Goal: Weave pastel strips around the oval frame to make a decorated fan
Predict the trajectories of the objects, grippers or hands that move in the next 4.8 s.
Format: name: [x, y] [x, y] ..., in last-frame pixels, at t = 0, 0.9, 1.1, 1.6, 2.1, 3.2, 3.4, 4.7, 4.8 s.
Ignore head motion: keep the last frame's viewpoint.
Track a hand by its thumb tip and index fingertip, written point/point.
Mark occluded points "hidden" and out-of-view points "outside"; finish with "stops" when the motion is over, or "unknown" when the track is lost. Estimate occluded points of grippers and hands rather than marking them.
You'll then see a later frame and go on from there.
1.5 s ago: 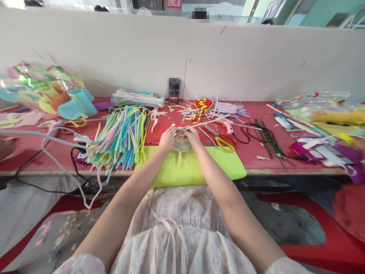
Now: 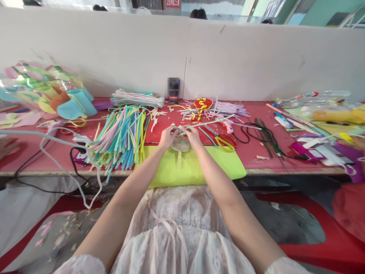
mint green pipe cleaner: [206, 123] [205, 124] [206, 123] [206, 123] [206, 122] [205, 122] [200, 119] [200, 115] [200, 114]

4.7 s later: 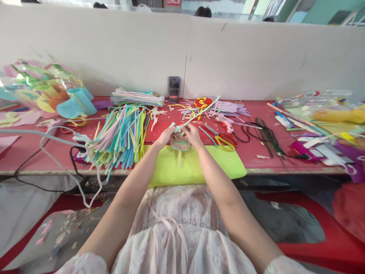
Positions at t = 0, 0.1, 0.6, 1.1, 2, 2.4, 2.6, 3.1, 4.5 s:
mint green pipe cleaner: [200, 113] [200, 113] [200, 113] [201, 113] [190, 102] [201, 121] [212, 131] [199, 148] [207, 131]
right hand: [183, 126]/[182, 130] [183, 126]/[182, 130] [184, 126]/[183, 129] [184, 125]/[184, 130] [184, 125]/[180, 124] [186, 124]/[181, 122] [182, 127]/[180, 128] [181, 127]/[179, 131] [180, 129]/[178, 128]

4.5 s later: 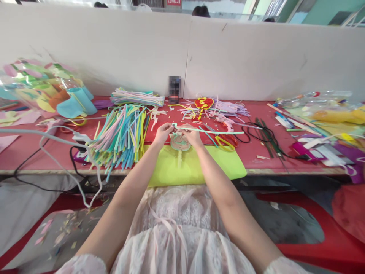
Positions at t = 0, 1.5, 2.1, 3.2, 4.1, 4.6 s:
mint green pipe cleaner: [208, 132] [201, 138] [193, 142] [207, 127] [203, 117] [205, 112]

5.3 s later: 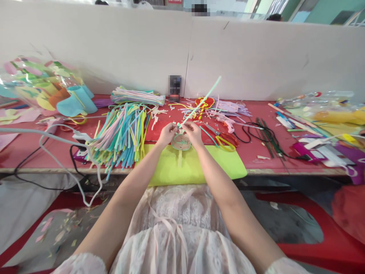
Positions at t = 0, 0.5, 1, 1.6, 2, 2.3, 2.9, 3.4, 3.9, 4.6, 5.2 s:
mint green pipe cleaner: [201, 104] [200, 103] [207, 113] [207, 116] [210, 117] [209, 117] [206, 113] [210, 117] [205, 106] [190, 94] [204, 110]

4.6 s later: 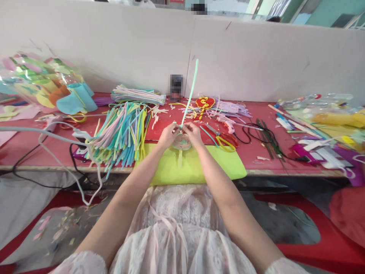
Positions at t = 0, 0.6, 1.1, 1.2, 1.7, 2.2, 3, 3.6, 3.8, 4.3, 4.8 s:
mint green pipe cleaner: [191, 94] [205, 110] [211, 122] [207, 108] [209, 127] [210, 132] [169, 98] [163, 104] [159, 107] [158, 109] [154, 119]

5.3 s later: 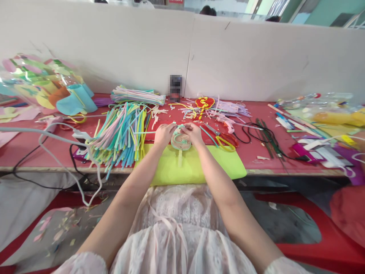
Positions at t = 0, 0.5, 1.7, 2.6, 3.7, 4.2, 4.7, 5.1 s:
mint green pipe cleaner: [152, 132] [183, 123] [190, 147] [194, 143] [199, 140] [201, 129] [200, 124] [200, 122]
left hand: [176, 128]/[178, 127] [176, 126]/[179, 121] [182, 134]/[182, 132] [182, 133]/[177, 129] [179, 130]/[179, 127] stops
right hand: [183, 127]/[184, 127] [190, 123]/[191, 123] [184, 127]/[185, 125] [180, 132]/[181, 129] stops

